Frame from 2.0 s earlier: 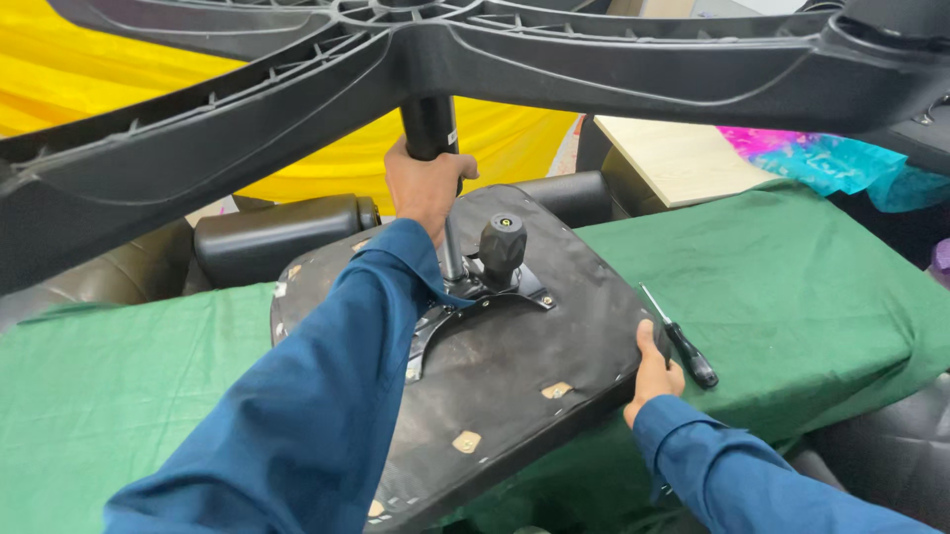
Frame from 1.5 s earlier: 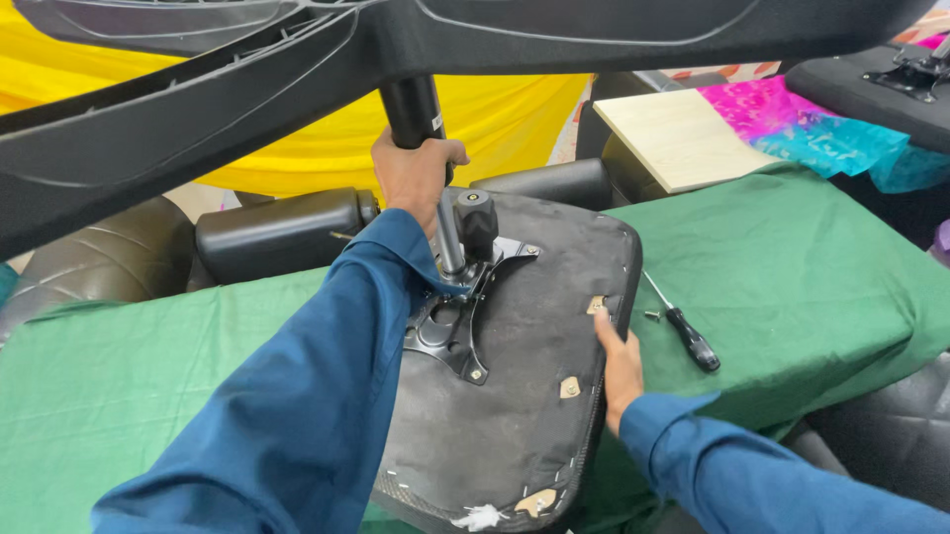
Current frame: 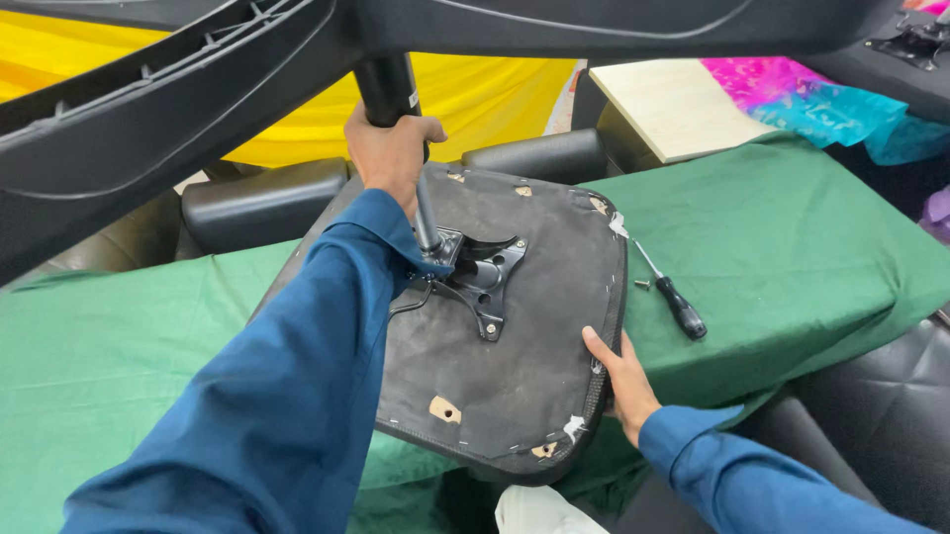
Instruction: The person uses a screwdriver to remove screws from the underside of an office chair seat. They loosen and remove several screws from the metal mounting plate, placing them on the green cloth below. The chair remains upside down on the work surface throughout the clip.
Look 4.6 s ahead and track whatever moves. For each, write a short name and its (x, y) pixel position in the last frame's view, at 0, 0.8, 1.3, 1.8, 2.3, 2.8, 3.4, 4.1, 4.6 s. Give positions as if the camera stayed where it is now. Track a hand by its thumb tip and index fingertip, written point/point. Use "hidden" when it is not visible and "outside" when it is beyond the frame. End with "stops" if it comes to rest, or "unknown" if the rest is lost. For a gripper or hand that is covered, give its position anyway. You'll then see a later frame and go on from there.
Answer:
black office chair: (433, 252) (425, 263) (428, 264) (424, 264) (421, 253) (419, 253) stops
left hand: (437, 130)/(410, 116) (431, 137)/(405, 123) (435, 143)/(409, 131) (446, 143)/(415, 131) (379, 232)/(344, 216) (417, 329)/(372, 313) (396, 363)/(357, 332) stops
right hand: (593, 329)/(607, 318) (599, 284)/(600, 276) (599, 277)/(604, 267) (595, 287)/(607, 274) (596, 295)/(613, 292) (586, 305)/(607, 305) (611, 295)/(605, 310) (616, 271)/(602, 238) (625, 283)/(614, 269)

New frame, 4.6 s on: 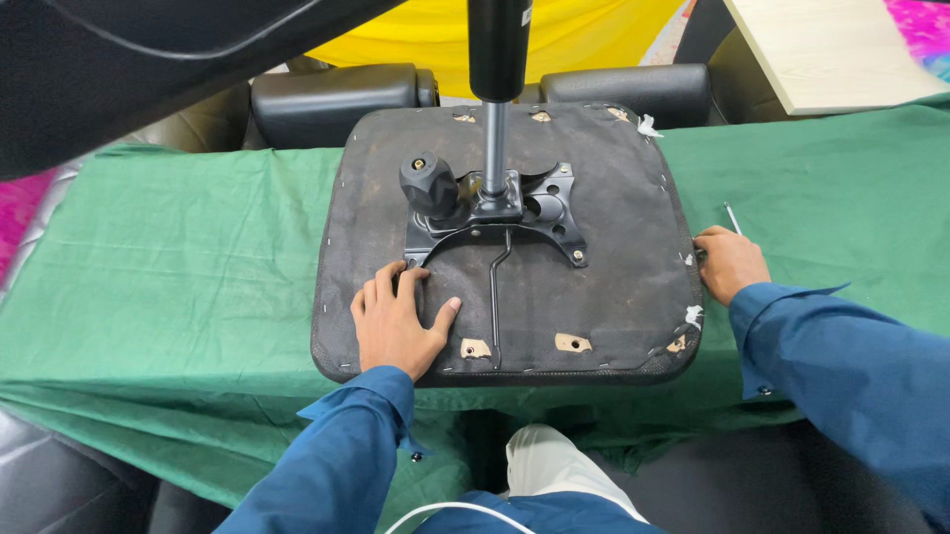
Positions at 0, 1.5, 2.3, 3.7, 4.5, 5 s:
small silver screw: hidden (622, 266) (612, 278) (588, 321) (669, 320) (667, 328)
right hand: (703, 262)/(694, 246) (622, 264)/(617, 255) (613, 277)/(607, 266) (601, 325)/(593, 313) (678, 320)/(671, 306) (672, 333)/(667, 318)

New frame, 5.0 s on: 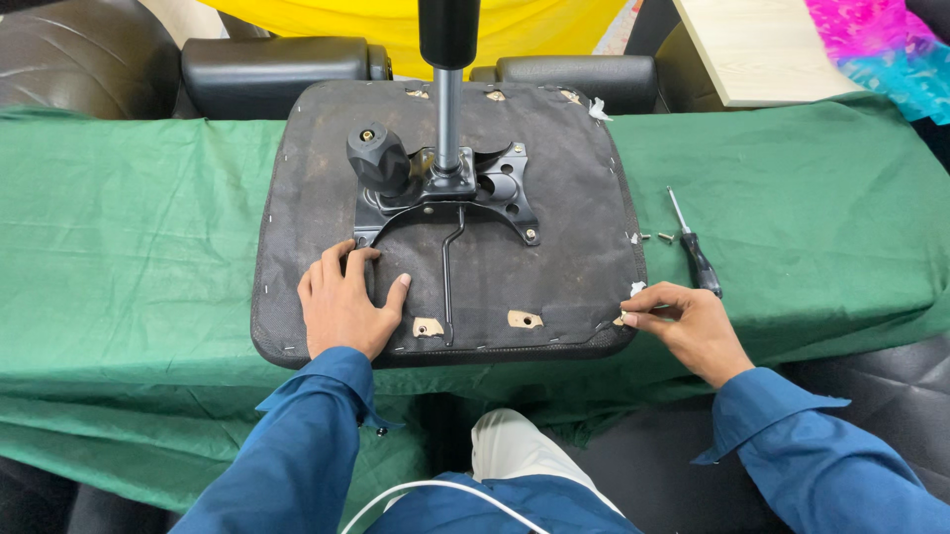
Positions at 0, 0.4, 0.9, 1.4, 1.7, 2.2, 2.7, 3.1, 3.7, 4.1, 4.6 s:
black-handled screwdriver: (693, 246) (693, 246) (693, 246) (693, 246) (693, 246) (693, 246) (700, 250) (767, 229) (718, 257) (708, 264) (706, 266)
left hand: (404, 282)/(373, 254) (404, 281)/(373, 253) (404, 279)/(375, 251) (404, 278)/(373, 252) (404, 279)/(373, 252) (404, 278)/(375, 254) (602, 301)/(587, 281) (620, 322)/(617, 299) stops
right hand: (628, 320)/(623, 305) (626, 324)/(622, 304) (627, 320)/(625, 305) (630, 321)/(627, 304) (616, 321)/(624, 304) (676, 271)/(695, 254) (698, 278)/(720, 273) (843, 202)/(836, 205) (730, 221)/(780, 182) (714, 240)/(755, 191) (712, 239)/(740, 192)

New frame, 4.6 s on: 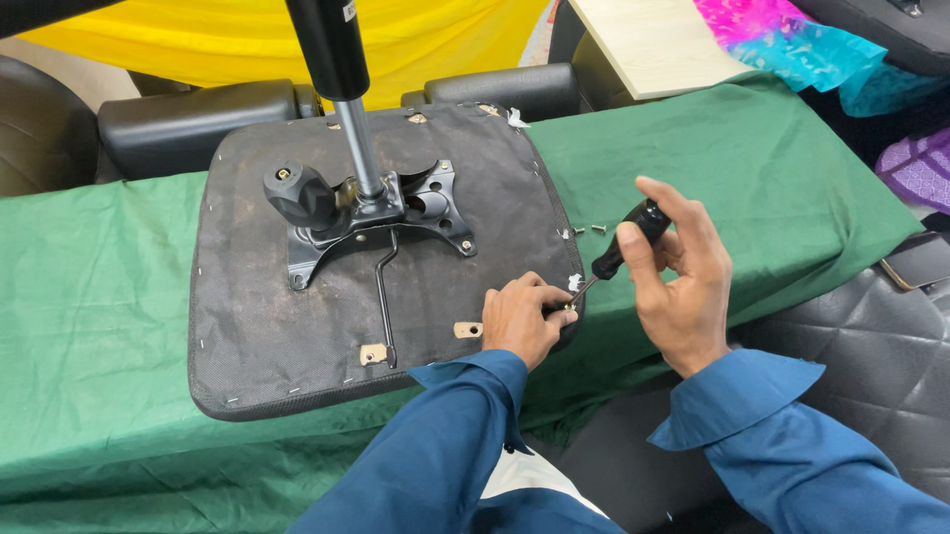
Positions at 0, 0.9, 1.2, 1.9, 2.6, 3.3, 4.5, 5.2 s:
black-handled screwdriver: (612, 261) (603, 259) (605, 260) (606, 260) (608, 280) (610, 272) (618, 275) (606, 268)
left hand: (572, 317)/(568, 302) (571, 321)/(569, 302) (571, 320)/(572, 300) (567, 340)/(571, 299) (480, 243)/(470, 217) (347, 316)/(307, 279) stops
right hand: (626, 231)/(642, 185) (614, 226)/(629, 185) (625, 233)/(638, 182) (626, 226)/(636, 184) (610, 235)/(632, 199) (637, 233)/(645, 183) (650, 223)/(656, 169) (634, 219)/(642, 182)

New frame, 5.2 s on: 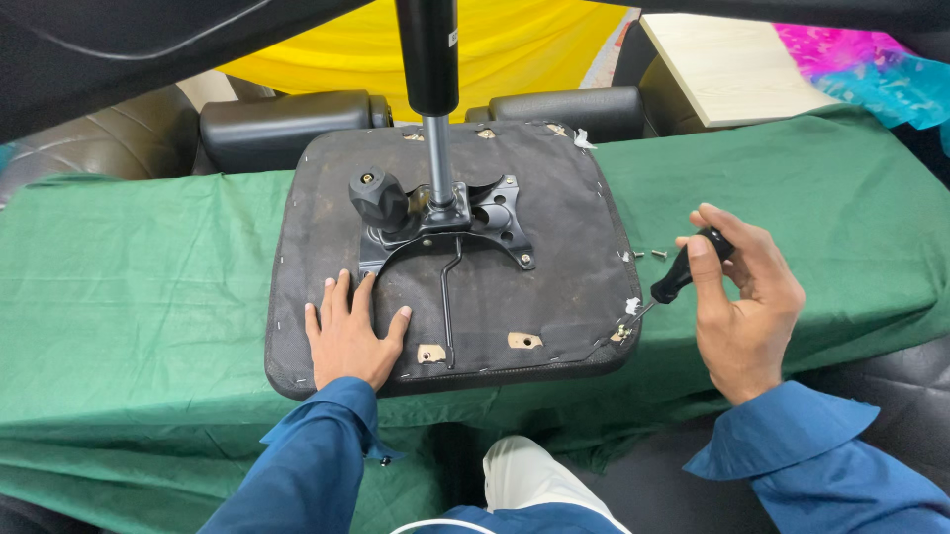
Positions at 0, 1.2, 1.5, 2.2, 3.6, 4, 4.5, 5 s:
right hand: (695, 243)/(706, 208) (720, 251)/(722, 220) (697, 234)/(701, 229) (705, 243)/(702, 203) (676, 224)/(686, 214) (697, 239)/(699, 192) (712, 242)/(705, 193) (692, 237)/(694, 216)

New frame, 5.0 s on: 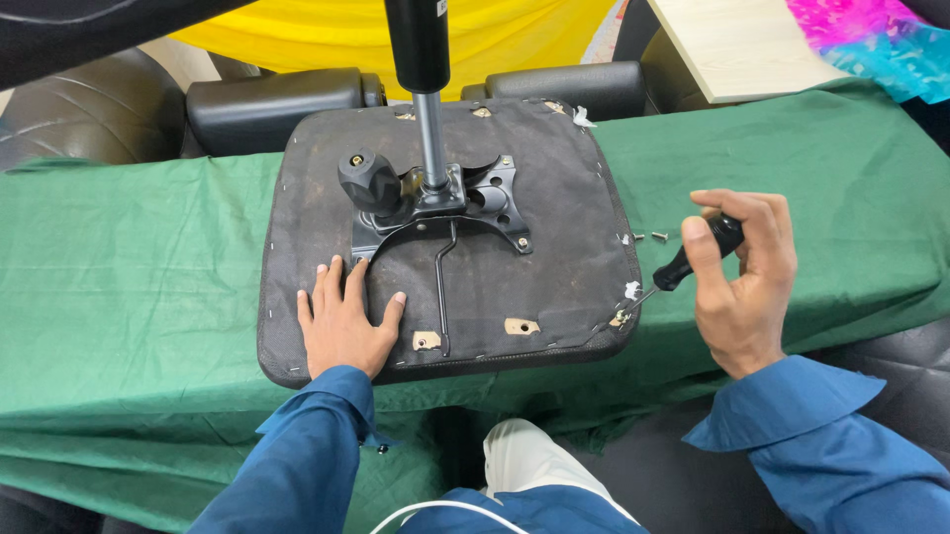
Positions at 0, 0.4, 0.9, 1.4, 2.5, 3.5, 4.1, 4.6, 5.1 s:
right hand: (697, 219)/(699, 197) (687, 219)/(698, 189) (709, 233)/(707, 177) (692, 222)/(696, 209) (688, 216)/(692, 182) (698, 204)/(698, 197) (689, 212)/(694, 195) (678, 216)/(684, 193) (712, 224)/(712, 178)

